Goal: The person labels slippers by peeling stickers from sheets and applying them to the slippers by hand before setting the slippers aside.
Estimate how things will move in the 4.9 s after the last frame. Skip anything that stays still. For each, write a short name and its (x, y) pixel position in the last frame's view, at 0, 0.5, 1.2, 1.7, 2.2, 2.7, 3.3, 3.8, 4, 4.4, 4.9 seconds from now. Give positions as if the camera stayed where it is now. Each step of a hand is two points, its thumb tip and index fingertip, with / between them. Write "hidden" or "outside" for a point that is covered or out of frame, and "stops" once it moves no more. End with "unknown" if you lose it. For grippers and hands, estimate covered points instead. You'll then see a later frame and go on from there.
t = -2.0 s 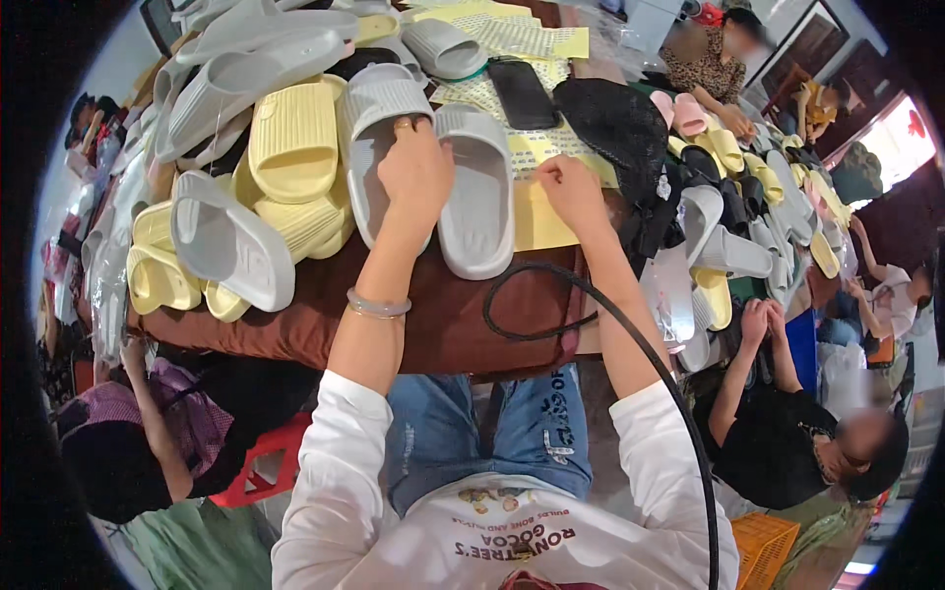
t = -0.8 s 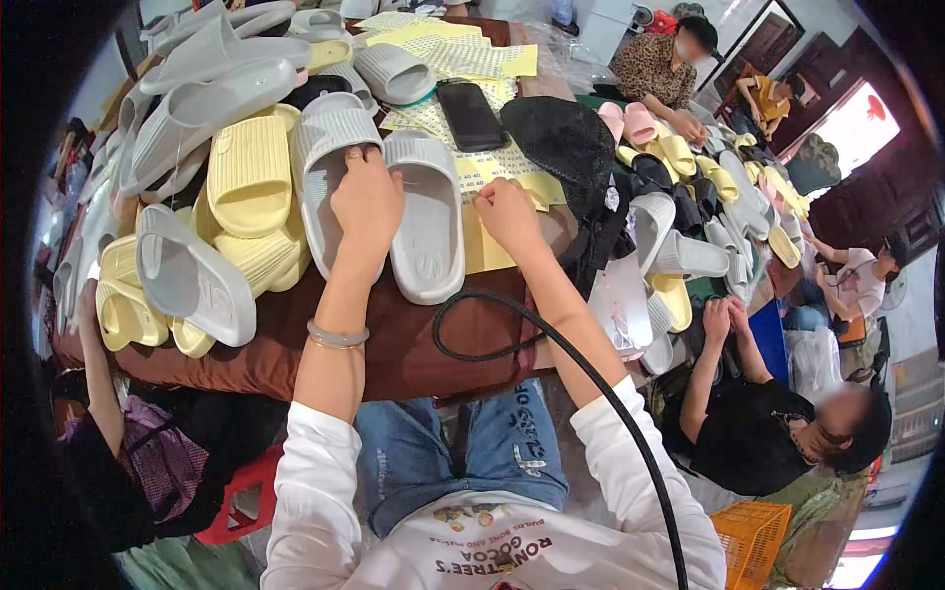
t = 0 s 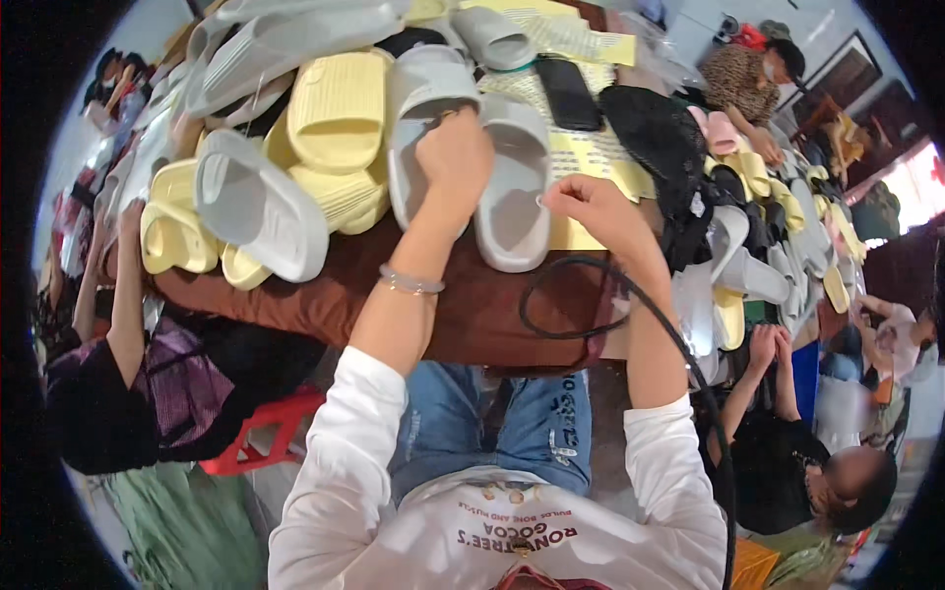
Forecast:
small size sticker: (540, 201) (501, 235) (508, 237) (508, 236) (510, 240) (510, 235) (510, 235) (515, 234) (517, 235) hidden hidden
right hand: (548, 199)/(549, 201) (514, 234)/(517, 232) (517, 236)/(523, 234) (520, 234)/(524, 234) (518, 235)/(524, 232) (524, 226)/(524, 219) (515, 225)/(519, 216) (531, 228)/(533, 215) (527, 240)/(527, 218) (531, 227)/(532, 212) (526, 211)/(527, 209)

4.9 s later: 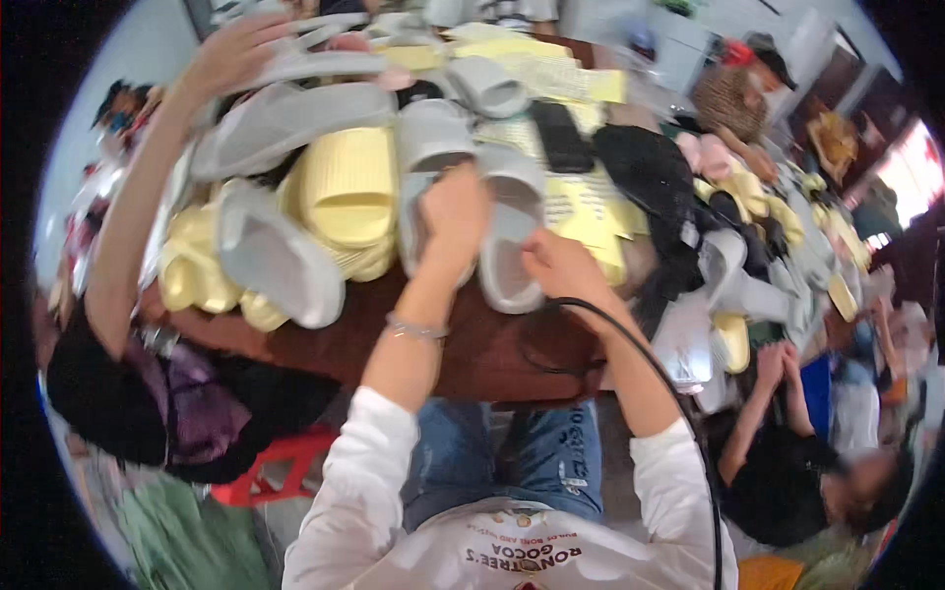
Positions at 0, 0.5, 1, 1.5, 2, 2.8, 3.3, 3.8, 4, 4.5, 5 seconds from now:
pair of gray slippers: (475, 199) (487, 199) (482, 195) (482, 195) (481, 196) (481, 197) (482, 197) (513, 139) (552, 135) (444, 77) (288, 28)
small size sticker: hidden hidden hidden hidden hidden hidden hidden hidden (525, 292) (432, 255) hidden
left hand: (481, 185)/(468, 182) (484, 184)/(480, 181) (489, 184)/(477, 179) (493, 185)/(478, 179) (492, 185)/(479, 180) (490, 185)/(479, 180) (483, 182)/(479, 181) (505, 174)/(498, 159) (533, 174)/(527, 154) (432, 99)/(418, 77) (276, 15)/(267, 4)
right hand: (529, 257)/(531, 254) (535, 262)/(540, 258) (533, 264)/(539, 257) (531, 263)/(539, 257) (532, 264)/(538, 257) (533, 265)/(539, 258) (557, 225)/(562, 226) (577, 206)/(582, 190) (566, 216)/(570, 189) (558, 222)/(558, 221) (560, 221)/(560, 220)

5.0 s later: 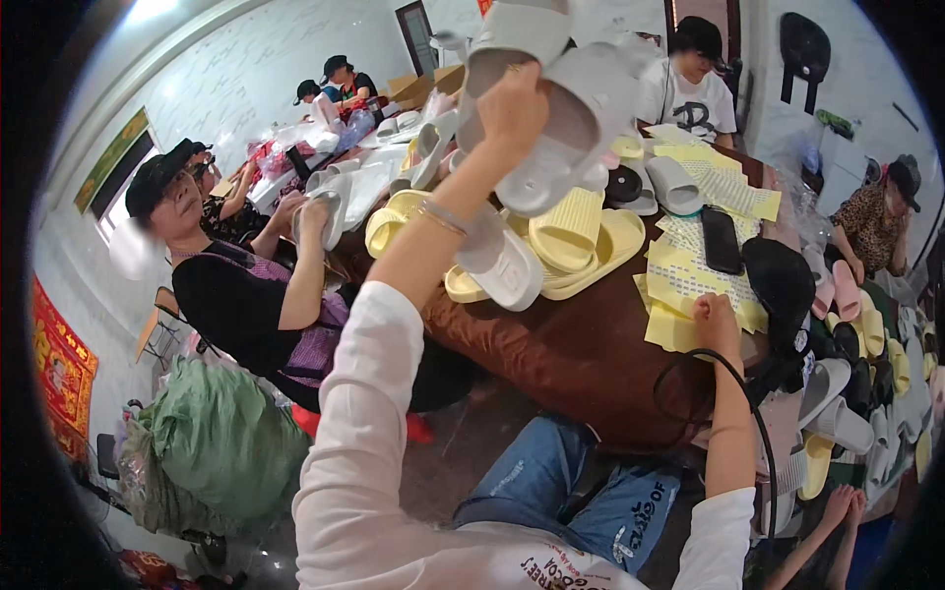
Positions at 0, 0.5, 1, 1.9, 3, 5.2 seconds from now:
pair of gray slippers: (543, 96) (506, 121) (520, 136) stops
left hand: (542, 86)/(535, 75) (518, 129)/(500, 124) (577, 126)/(576, 120) (677, 303)/(683, 278) (685, 314)/(690, 288) (692, 312)/(693, 291)
right hand: (702, 306)/(703, 306) (698, 311)/(702, 308) (697, 310)/(697, 308) (690, 318)/(694, 304) (702, 326)/(701, 300) (707, 326)/(705, 299)

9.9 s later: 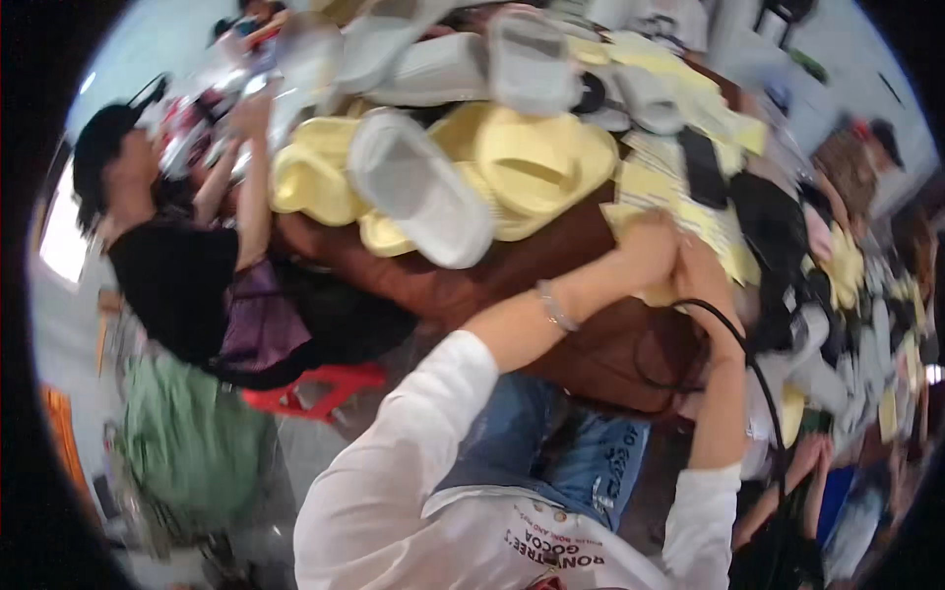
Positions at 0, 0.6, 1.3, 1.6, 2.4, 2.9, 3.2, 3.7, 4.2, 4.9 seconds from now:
pair of gray slippers: hidden (858, 383) (858, 383) (842, 392) (900, 264) (894, 234) (770, 174) (727, 191) (761, 184) (695, 170)
left hand: (671, 259)/(671, 239) (663, 247)/(680, 226) (665, 259)/(672, 234) (708, 278)/(718, 250) (692, 266)/(703, 225) (734, 238)/(726, 195) (651, 147)/(644, 140) (631, 152)/(627, 152) (672, 178)/(636, 151) (631, 158)/(656, 163)
right hand: (688, 265)/(684, 242) (679, 267)/(683, 247) (818, 288)/(830, 291) (825, 389)/(830, 401) (899, 322)/(900, 323) (838, 247)/(829, 222) (794, 242)/(788, 229) (709, 247)/(713, 217) (697, 255)/(711, 214) (729, 251)/(726, 214)

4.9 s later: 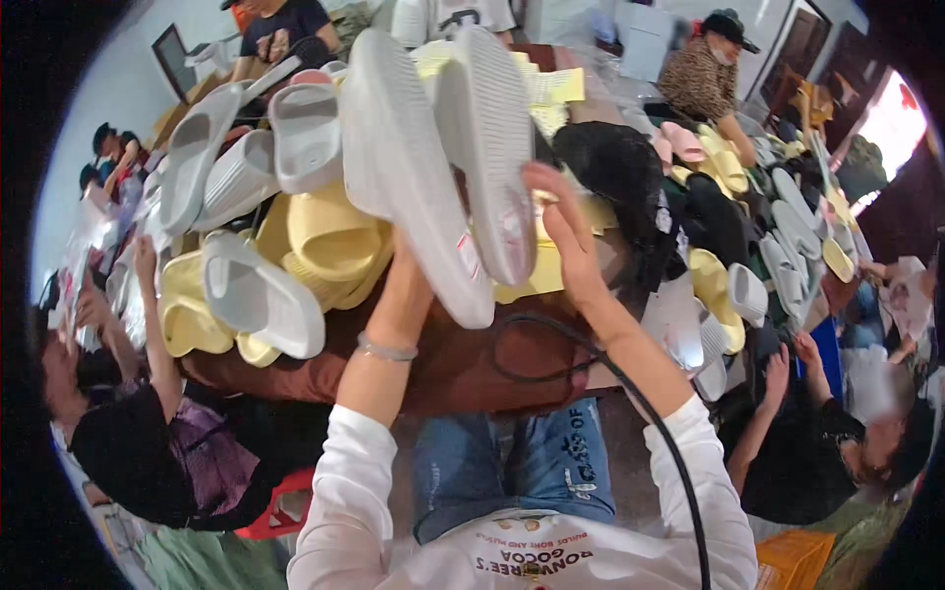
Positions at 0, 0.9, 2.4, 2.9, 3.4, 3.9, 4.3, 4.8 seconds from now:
pair of gray slippers: (443, 170) (444, 197) (463, 236) stops
left hand: (413, 181)/(442, 171) (433, 216)/(457, 219) (475, 211)/(453, 214) stops
right hand: (539, 218)/(525, 183) (528, 218)/(561, 161) (566, 239)/(576, 220) (559, 254)/(586, 236) (560, 244)/(578, 248) (554, 251)/(574, 246) (575, 237)/(587, 242) (591, 222)/(595, 216)

